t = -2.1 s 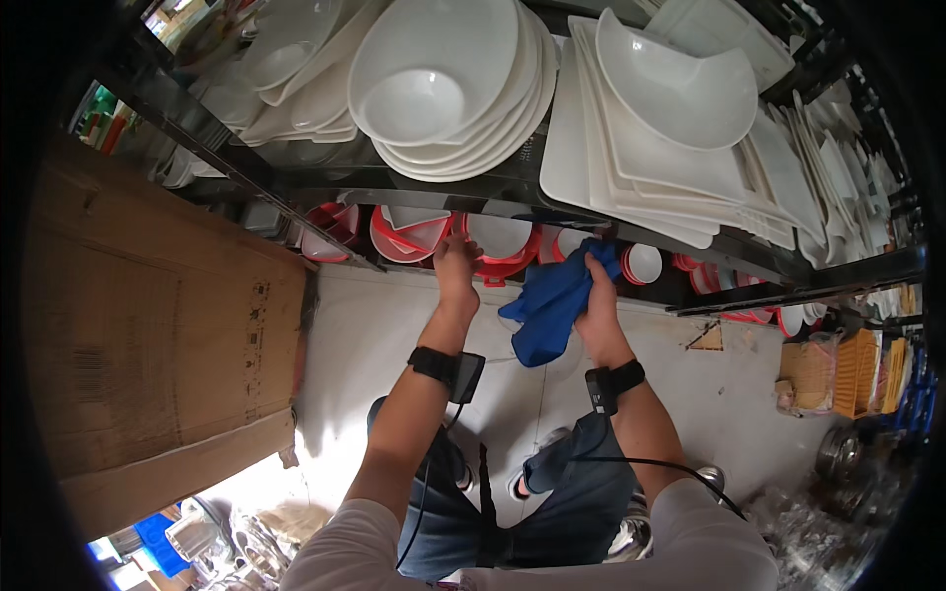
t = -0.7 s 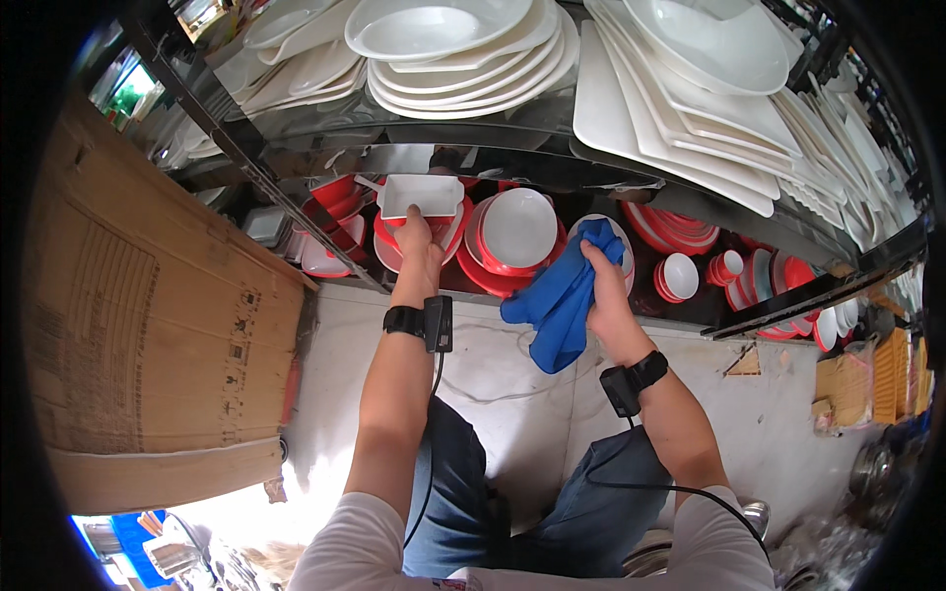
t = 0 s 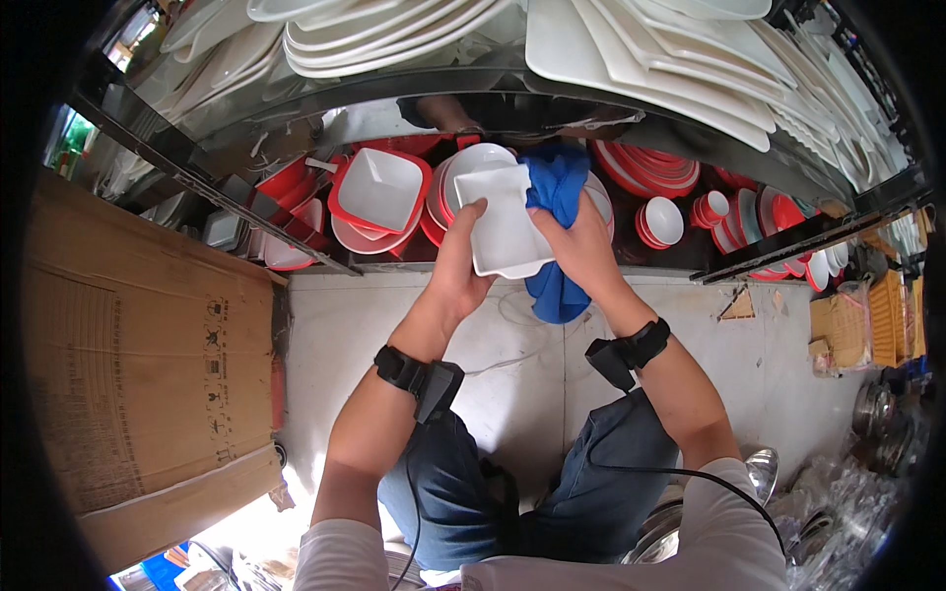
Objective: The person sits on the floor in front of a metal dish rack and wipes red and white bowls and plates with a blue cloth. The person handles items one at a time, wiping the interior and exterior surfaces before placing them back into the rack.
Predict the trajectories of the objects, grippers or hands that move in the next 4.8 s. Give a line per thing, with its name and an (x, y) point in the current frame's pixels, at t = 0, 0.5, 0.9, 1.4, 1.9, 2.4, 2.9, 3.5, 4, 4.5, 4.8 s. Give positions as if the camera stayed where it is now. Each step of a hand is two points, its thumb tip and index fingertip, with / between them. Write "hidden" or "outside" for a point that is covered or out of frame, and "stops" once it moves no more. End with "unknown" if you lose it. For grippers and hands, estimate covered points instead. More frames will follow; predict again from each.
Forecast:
blue cloth: (557, 199) (542, 194) (550, 236) (555, 284) (549, 299) (551, 254) (555, 194) (547, 188) (519, 221) (536, 205) (552, 207)
red and white rectangular dish: (503, 220) (503, 218) (501, 227) (510, 234) (506, 235) (519, 237) (527, 237) (529, 237) (492, 224) (513, 224) (524, 229)
left hand: (481, 202)/(496, 202) (496, 191)/(509, 192) (504, 196)/(508, 190) (517, 212)/(513, 206) (508, 203)/(506, 198) (524, 204)/(522, 196) (528, 203)/(527, 194) (518, 195)/(525, 190) (472, 187)/(504, 191) (500, 190)/(517, 183) (515, 192)/(521, 187)
right hand: (530, 215)/(551, 186) (517, 232)/(539, 193) (509, 240)/(518, 223) (519, 239)/(514, 232) (516, 256)/(520, 219) (540, 233)/(550, 201) (550, 227)/(559, 194) (560, 231)/(550, 194) (534, 261)/(524, 231) (545, 239)/(546, 207) (562, 224)/(567, 193)

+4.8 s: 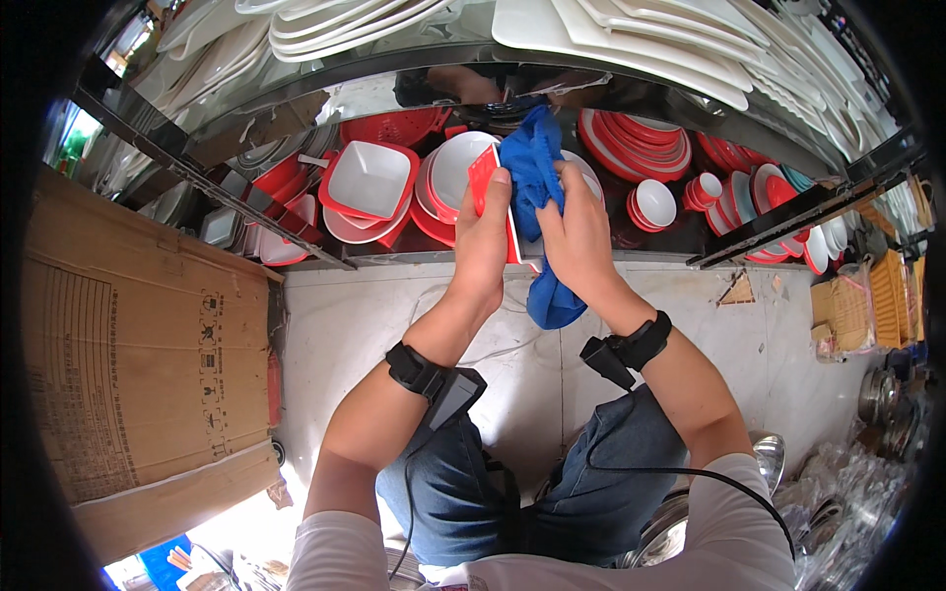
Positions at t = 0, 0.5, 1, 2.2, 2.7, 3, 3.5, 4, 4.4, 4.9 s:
blue cloth: (535, 185) (519, 212) (563, 171) (574, 178) (542, 276) (527, 295) (554, 256) (538, 266) (557, 214) (568, 239)
red and white rectangular dish: (507, 207) (481, 197) (517, 204) (529, 218) (486, 186) (473, 191) (494, 190) (485, 190) (509, 202) (527, 213)
left hand: (497, 170)/(505, 168) (462, 165)/(486, 160) (476, 159)/(506, 156) (531, 187)/(524, 179) (502, 174)/(470, 151) (457, 166)/(457, 157) (469, 178)/(456, 153) (455, 191)/(442, 162) (472, 201)/(472, 168) (512, 206)/(488, 175)
right hand: (546, 200)/(549, 170) (526, 227)/(511, 204) (570, 186)/(577, 156) (553, 185)/(566, 162) (514, 214)/(518, 217) (509, 217)/(491, 230) (539, 201)/(533, 192) (517, 209)/(517, 200) (534, 219)/(559, 212) (554, 186)/(562, 194)

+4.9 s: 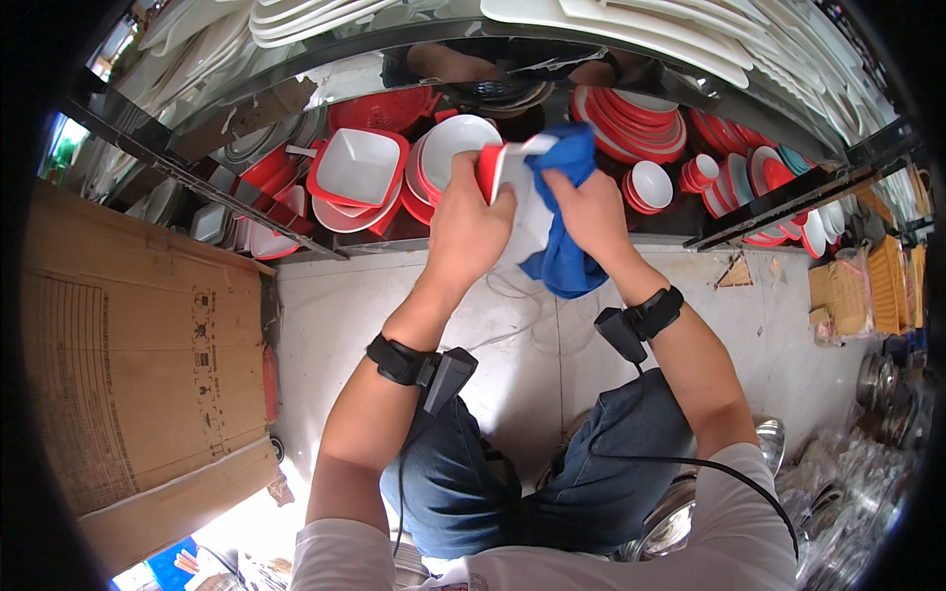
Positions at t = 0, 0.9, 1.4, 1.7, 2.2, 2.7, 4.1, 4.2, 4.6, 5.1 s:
blue cloth: (563, 222) (588, 165) (561, 230) (542, 202) (581, 215) (547, 227) (531, 250) (531, 251) (533, 250) (542, 242)
red and white rectangular dish: (520, 195) (524, 180) (525, 139) (502, 155) (538, 167) (502, 155) (367, 161) stops
left hand: (505, 188)/(479, 157) (492, 203)/(479, 164) (526, 183)/(489, 141) (484, 199)/(468, 163) (505, 195)/(483, 171) (462, 177)/(472, 179) (346, 183)/(354, 177) (347, 185)/(349, 177) (360, 180)/(343, 175) (448, 182)/(430, 190)
right hand: (547, 167)/(556, 176) (565, 171)/(583, 148) (555, 160)/(550, 157) (528, 184)/(546, 179) (575, 150)/(578, 149) (539, 165)/(539, 173) (512, 202)/(515, 200) (511, 203)/(514, 199) (515, 200)/(519, 199) (529, 186)/(529, 189)

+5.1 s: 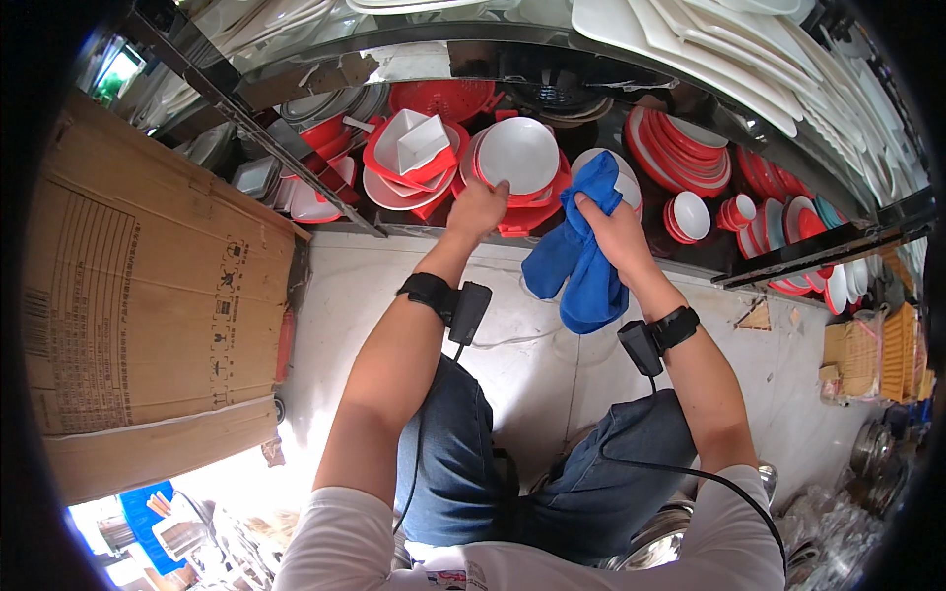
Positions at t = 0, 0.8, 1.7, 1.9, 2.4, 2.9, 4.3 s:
blue cloth: (582, 251) (584, 253) (576, 192) (601, 190) (588, 177) (593, 205) (597, 233)
red and white round bowl: (519, 157) (525, 158) (593, 230) (594, 223) (584, 205) (603, 194) (609, 258)
left hand: (501, 179)/(480, 184) (499, 185)/(502, 196) (588, 230)/(600, 239) (589, 236)/(585, 199) (567, 238)/(552, 185) (556, 242)/(548, 180) (542, 259)/(550, 223)
right hand: (579, 196)/(578, 199) (581, 201)/(581, 203) (588, 227)/(584, 190) (607, 222)/(609, 186) (595, 237)/(621, 177) (598, 198)/(632, 155) (613, 264)/(605, 240)

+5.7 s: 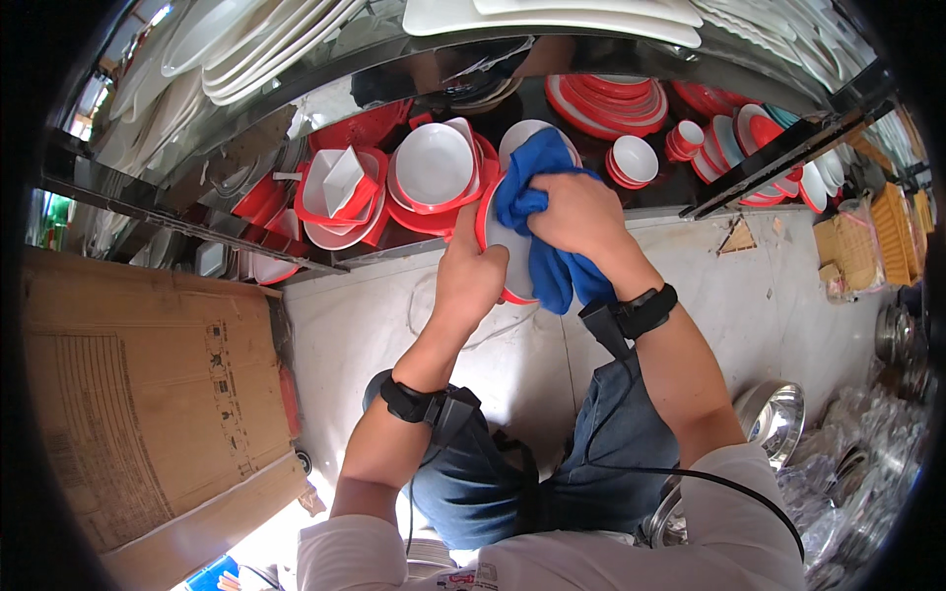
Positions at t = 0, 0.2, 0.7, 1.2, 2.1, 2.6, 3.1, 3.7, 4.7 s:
blue cloth: (540, 214) (547, 257) (548, 235) (544, 232) (549, 216) (541, 209) (540, 252) (545, 259) (537, 204)
red and white round bowl: (520, 241) (522, 246) (528, 245) (524, 231) (526, 231) (519, 224) (513, 215) stops
right hand: (538, 221)/(536, 195) (542, 255)/(533, 235) (543, 231)/(536, 205) (533, 219)/(522, 195) (547, 222)/(539, 198) (536, 195)/(528, 166) (530, 240)/(514, 213) (541, 250)/(525, 225) (533, 199)/(526, 170)

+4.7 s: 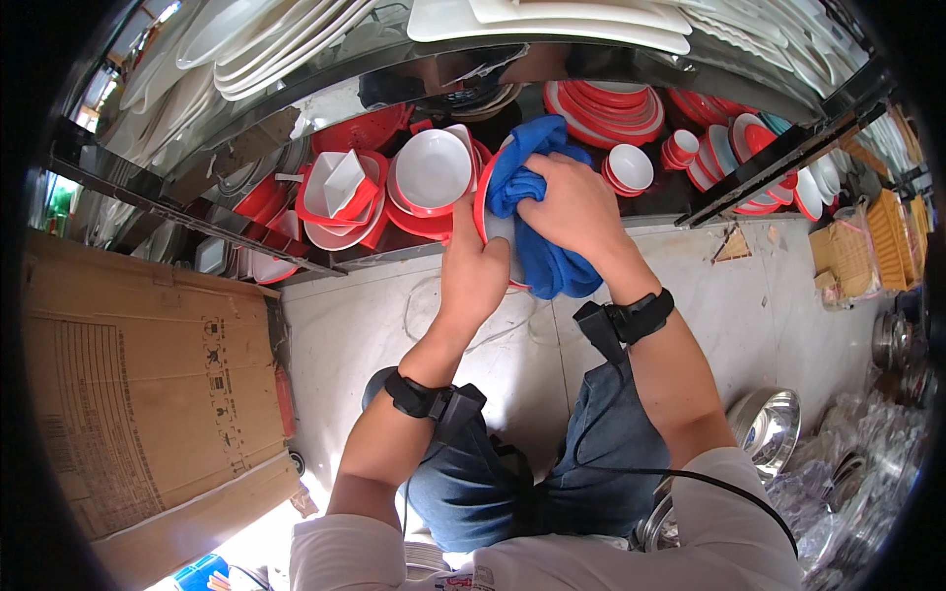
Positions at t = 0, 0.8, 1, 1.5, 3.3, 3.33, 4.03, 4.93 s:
blue cloth: (532, 207) (532, 201) (543, 202) (535, 207) (562, 234) (565, 234) (555, 242) (507, 232)
red and white round bowl: (514, 216) (516, 214) (521, 211) (514, 214) (499, 161) (504, 161) (479, 170) (466, 195)
left hand: (491, 240)/(477, 189) (491, 238)/(477, 187) (491, 236)/(478, 185) (489, 236)/(478, 186) (466, 232)/(443, 158) (468, 236)/(456, 158) (492, 253)/(502, 224) (484, 211)/(487, 194)
right hand: (528, 202)/(522, 174) (531, 210)/(525, 182) (547, 212)/(541, 180) (533, 212)/(526, 181) (553, 162)/(550, 151) (554, 162)/(551, 152) (532, 170)/(531, 164) (483, 182)/(499, 168)

